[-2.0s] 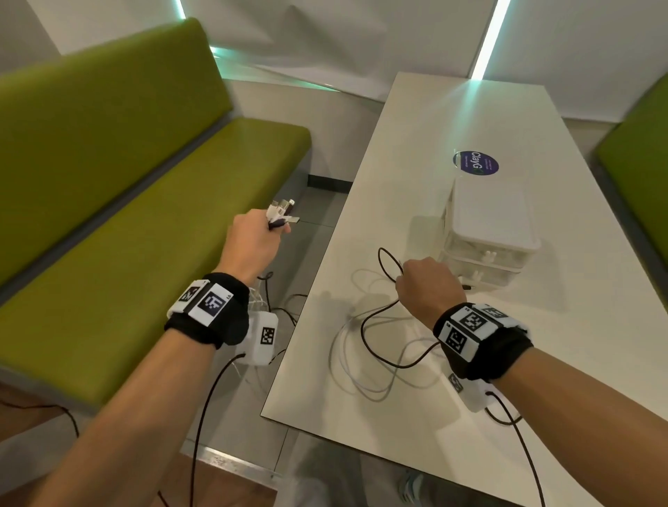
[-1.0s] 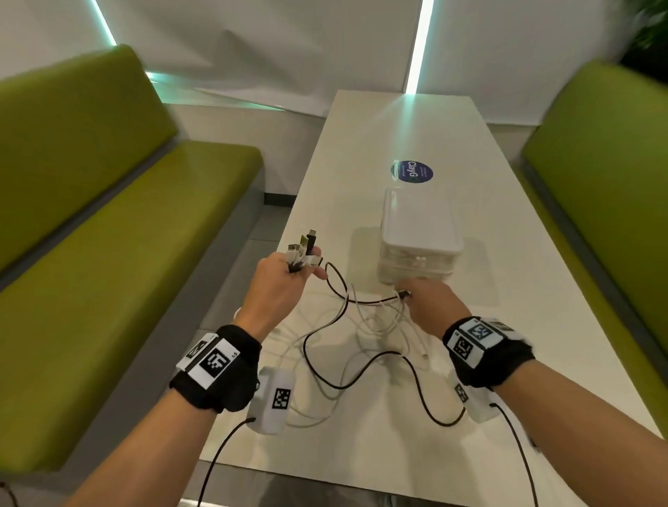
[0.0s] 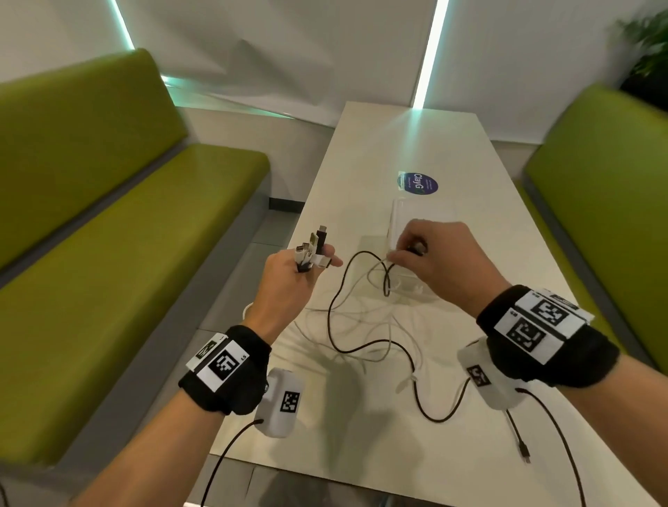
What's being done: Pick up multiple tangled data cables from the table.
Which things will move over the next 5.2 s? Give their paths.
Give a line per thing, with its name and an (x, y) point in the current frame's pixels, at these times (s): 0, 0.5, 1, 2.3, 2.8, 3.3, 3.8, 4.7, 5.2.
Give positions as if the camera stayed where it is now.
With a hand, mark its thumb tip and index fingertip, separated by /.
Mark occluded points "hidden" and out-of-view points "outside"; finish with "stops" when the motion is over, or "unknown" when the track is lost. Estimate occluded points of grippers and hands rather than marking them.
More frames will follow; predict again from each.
bundle of black and white data cables: (311, 255) (330, 272) (290, 255) (234, 227) (239, 237) (247, 242) (263, 249) (270, 259) (258, 251)
black data cable: (365, 346) (362, 347) (361, 347) (394, 353) (413, 356) (420, 358) (381, 370) (311, 362) (304, 363)
white data cable: (365, 319) (362, 331) (345, 325) (348, 259) (378, 301) (385, 302) (364, 323) (314, 306) (294, 313)
left hand: (324, 252)/(339, 266) (355, 291)/(352, 295) (312, 250)/(318, 265) (254, 209)/(278, 230) (256, 221)/(276, 247) (261, 227)/(279, 257) (297, 247)/(295, 246) (300, 253)/(304, 273) (287, 236)/(278, 279)
right hand: (386, 253)/(399, 253) (345, 271)/(358, 275) (357, 285)/(362, 286) (367, 248)/(401, 265) (392, 283)/(389, 245) (458, 318)/(457, 319) (372, 238)/(375, 233) (299, 252)/(310, 230) (281, 246)/(289, 264)

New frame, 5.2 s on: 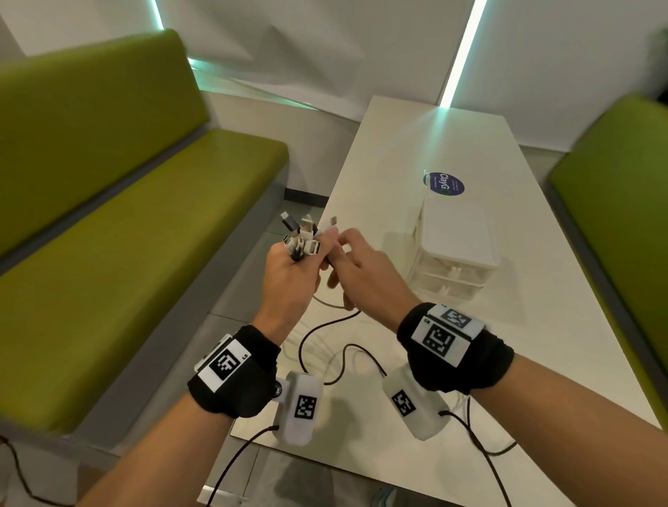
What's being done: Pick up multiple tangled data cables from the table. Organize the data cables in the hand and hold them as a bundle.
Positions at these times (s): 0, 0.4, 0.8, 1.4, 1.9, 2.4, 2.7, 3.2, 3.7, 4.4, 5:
bundle of black and white data cables: (302, 240) (300, 237) (244, 176) (190, 70) outside outside outside (82, 108) (139, 106) (142, 89) (166, 146)
black data cable: (344, 355) (350, 368) (342, 337) (283, 317) (8, 32) (125, 153) (87, 93) (85, 123) hidden hidden hidden
white data cable: (332, 305) (338, 312) (290, 277) hidden hidden hidden hidden hidden hidden hidden hidden
left hand: (330, 227)/(321, 269) (324, 221)/(322, 266) (272, 149)/(274, 208) (223, 58)/(208, 114) outside outside outside (105, 45)/(99, 90) (166, 77)/(167, 116) (170, 78)/(136, 10) (151, 111)/(181, 146)
right hand: (323, 237)/(327, 256) (322, 229)/(308, 289) (297, 276)/(307, 308) (198, 222)/(195, 233) (45, 136)/(11, 125) (134, 202)/(144, 223) (70, 153)/(84, 170) (131, 183)/(141, 162) (140, 142)/(128, 156) (139, 120)/(119, 116) (129, 71)/(155, 102)

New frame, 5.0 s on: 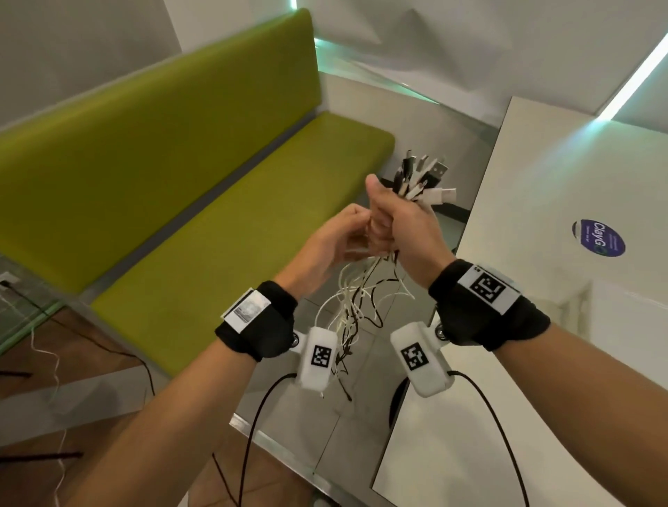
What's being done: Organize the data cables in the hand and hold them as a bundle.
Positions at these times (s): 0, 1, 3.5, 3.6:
bundle of black and white data cables: (381, 251) (419, 275) (381, 315) (375, 316)
left hand: (373, 214)/(379, 232) (428, 316)/(416, 313) (320, 380)/(335, 353) (323, 353)/(327, 356)
right hand: (367, 181)/(392, 223) (381, 206)/(429, 240) unknown

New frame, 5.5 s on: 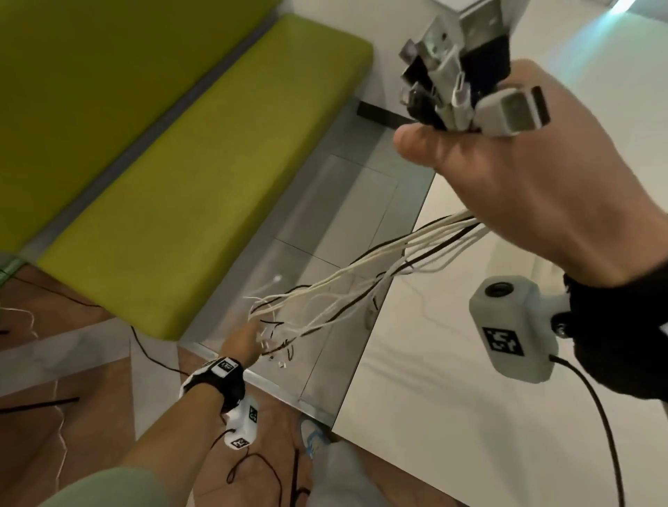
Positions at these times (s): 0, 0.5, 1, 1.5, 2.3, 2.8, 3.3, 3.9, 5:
bundle of black and white data cables: hidden hidden hidden (402, 254) (382, 256) (392, 254) (453, 200) (534, 345) (533, 362)

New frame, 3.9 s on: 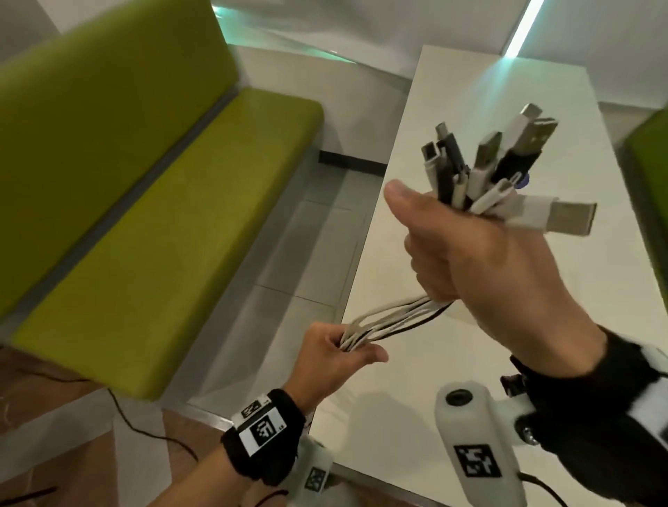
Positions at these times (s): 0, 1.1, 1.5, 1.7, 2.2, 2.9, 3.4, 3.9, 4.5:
bundle of black and white data cables: (412, 312) (397, 318) (373, 344) (355, 340) (444, 327) (546, 392) (590, 410) (558, 387) (594, 413)
left hand: (387, 353)/(370, 364) (362, 269)/(373, 229) (441, 223)/(437, 237) (435, 215)/(417, 255) (437, 331)/(439, 283) (425, 376)/(389, 376) (535, 407)/(489, 404) (426, 365)/(379, 352) (531, 405)/(481, 393)
right hand: (386, 194)/(451, 258) (360, 244)/(401, 284) unknown

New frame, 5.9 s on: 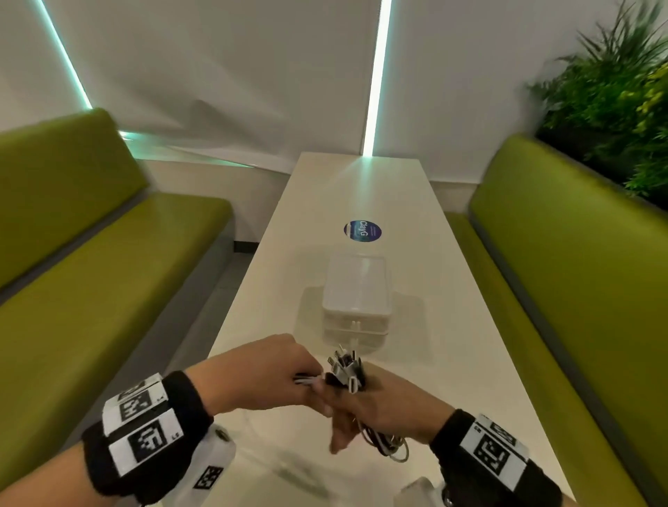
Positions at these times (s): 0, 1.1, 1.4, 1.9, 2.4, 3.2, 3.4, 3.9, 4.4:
bundle of black and white data cables: (360, 397) (377, 347) (372, 328) (349, 313) (362, 318) (352, 333) (357, 335) (361, 356) (353, 358)
left hand: (330, 400)/(305, 393) (344, 339)/(302, 362) (336, 318)/(309, 349) (320, 288)/(294, 329) (330, 288)/(308, 328) (345, 349)/(338, 375) (345, 354)/(337, 385) (351, 373)/(345, 406) (357, 406)/(321, 411)
right hand: (311, 380)/(330, 420) (339, 339)/(338, 361) (329, 319)/(365, 356) (325, 278)/(333, 326) (334, 287)/(340, 326) (309, 320)/(327, 337) (321, 314)/(322, 342) (345, 320)/(347, 358) (343, 312)/(336, 347)

